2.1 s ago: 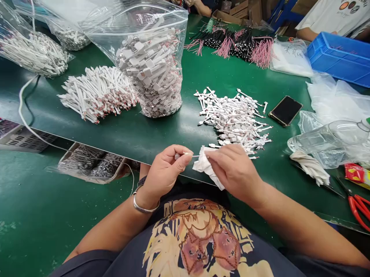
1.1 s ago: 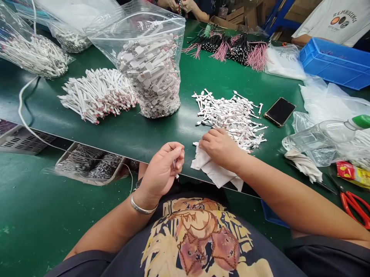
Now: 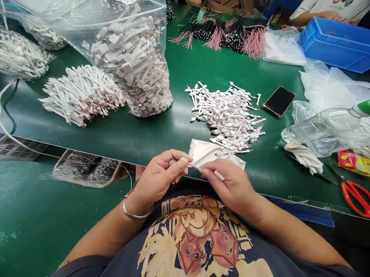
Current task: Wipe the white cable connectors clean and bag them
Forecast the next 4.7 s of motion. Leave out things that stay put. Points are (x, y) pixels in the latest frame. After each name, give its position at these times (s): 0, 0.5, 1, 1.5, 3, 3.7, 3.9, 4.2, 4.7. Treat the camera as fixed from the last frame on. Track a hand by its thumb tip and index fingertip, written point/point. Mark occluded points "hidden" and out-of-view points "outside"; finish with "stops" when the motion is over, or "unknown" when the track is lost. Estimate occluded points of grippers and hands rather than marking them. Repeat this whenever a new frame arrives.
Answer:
bunch of short white cables: (174, 164) (180, 173) (188, 162) (185, 167) (186, 170) (186, 169) (190, 169) (193, 175) (199, 166)
left hand: (187, 160)/(190, 159) (184, 151)/(185, 153) (201, 165)/(202, 154) (192, 151)/(190, 161) (200, 158)/(192, 169) (199, 162)/(201, 160) (200, 160)/(202, 161) (194, 155)/(195, 161) (219, 173)/(213, 155)
right hand: (203, 174)/(198, 174) (228, 149)/(232, 149) (223, 165)/(223, 162) (209, 184)/(207, 185) (213, 177)/(212, 183) (227, 179)/(222, 177) (218, 188)/(214, 186) (227, 154)/(221, 152) (234, 156)/(236, 156)

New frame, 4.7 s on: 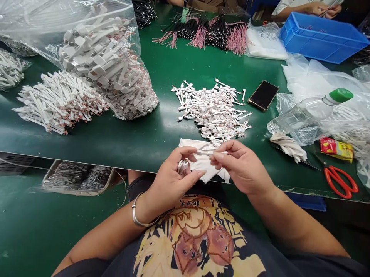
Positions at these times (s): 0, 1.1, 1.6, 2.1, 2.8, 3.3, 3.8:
bunch of short white cables: (183, 166) (135, 138) hidden hidden hidden hidden hidden
left hand: (202, 172)/(196, 153) (133, 130)/(134, 127) (103, 136)/(97, 123) (119, 134)/(113, 125) (207, 113)/(205, 107) (223, 123)/(226, 120) (219, 127)/(220, 119)
right hand: (216, 153)/(219, 153) (146, 154)/(144, 147) outside/(86, 12) outside (234, 112)/(230, 109) (224, 123)/(219, 119) unknown

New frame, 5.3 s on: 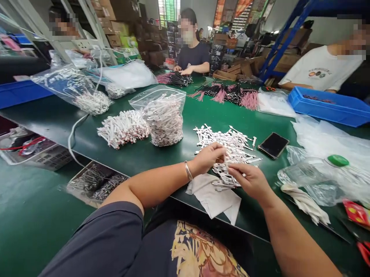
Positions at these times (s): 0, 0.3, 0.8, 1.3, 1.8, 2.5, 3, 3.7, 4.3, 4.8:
bunch of short white cables: (223, 156) (209, 152) (205, 172) (216, 163) (202, 165) (200, 185) (201, 186) (203, 174) (207, 182) (199, 191)
left hand: (228, 149)/(225, 152) (214, 143)/(213, 146) (214, 176)/(216, 173) (222, 168)/(223, 168) (217, 171)/(211, 169) (212, 174)/(210, 179) (214, 178)/(211, 180) (218, 178)/(219, 166) (219, 188)/(222, 183) (207, 177)/(206, 181)
right hand: (231, 169)/(227, 167) (236, 163)/(239, 167) (227, 171)/(229, 174) (228, 172)/(230, 172) (226, 173)/(225, 172) (227, 190)/(223, 196) (233, 158)/(234, 161) (235, 167)/(236, 171) (238, 199)/(235, 191) (232, 191)/(231, 190)

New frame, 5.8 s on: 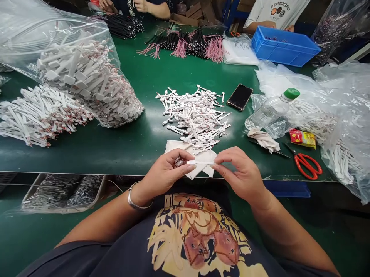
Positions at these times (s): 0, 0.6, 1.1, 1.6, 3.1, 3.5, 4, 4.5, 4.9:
bunch of short white cables: (179, 162) (176, 163) (179, 155) (183, 147) hidden hidden hidden hidden hidden
left hand: (195, 166)/(192, 163) (179, 149)/(179, 150) (195, 156)/(197, 151) (199, 146)/(195, 149) outside outside (203, 150)/(201, 149) (207, 139)/(205, 143) (212, 129)/(207, 137)
right hand: (215, 165)/(215, 164) (204, 153)/(202, 154) (204, 150)/(206, 153) (213, 151)/(209, 148) (9, 28)/(54, 33) outside/(136, 26) (210, 155)/(211, 156) (209, 166)/(204, 159) (229, 142)/(222, 138)

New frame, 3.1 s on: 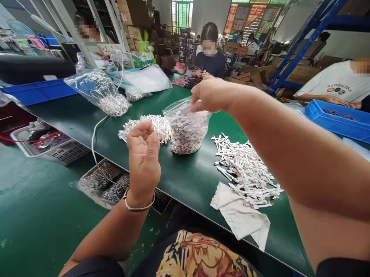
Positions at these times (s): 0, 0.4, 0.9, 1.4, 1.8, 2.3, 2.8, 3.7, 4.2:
bunch of short white cables: hidden hidden hidden hidden hidden (261, 205) (257, 203) (253, 199) (256, 200)
left hand: (154, 137)/(149, 124) (177, 136)/(171, 122) (267, 208)/(260, 205) (266, 195)/(262, 198) (282, 191)/(272, 196) (279, 202)/(273, 204) (273, 206)/(268, 206) (263, 201)/(264, 197) (272, 204)/(268, 201)
right hand: (185, 102)/(195, 103) (243, 85)/(240, 105) (271, 216)/(269, 217) (270, 230)/(261, 218) (303, 214)/(289, 204) (281, 197)/(270, 186) (269, 193)/(266, 194) (273, 213)/(267, 209) (285, 196)/(275, 195)

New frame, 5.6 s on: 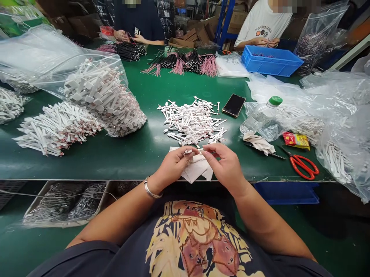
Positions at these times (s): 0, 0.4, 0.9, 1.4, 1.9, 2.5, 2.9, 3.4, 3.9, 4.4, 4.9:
bunch of short white cables: (188, 153) (195, 174) (193, 182) (192, 182) (192, 178) (193, 175) (193, 174) (195, 174) stops
left hand: (195, 153)/(201, 151) (201, 176)/(214, 172) (186, 159)/(201, 166) (200, 175)/(206, 175) (192, 166)/(199, 164) (193, 165)/(200, 160) (194, 164)/(200, 160) (194, 165)/(200, 161) (193, 164)/(200, 161) (195, 167)/(201, 163) (194, 168)/(201, 164)
right hand: (205, 152)/(202, 148) (189, 184)/(183, 187) (188, 190)/(186, 197) (189, 194)/(192, 204) (205, 181)/(204, 190) (204, 178)/(204, 187) (202, 179)/(201, 188) (194, 193)/(196, 201) (196, 187)/(197, 198) (209, 175)/(206, 187) (207, 177)/(204, 191)

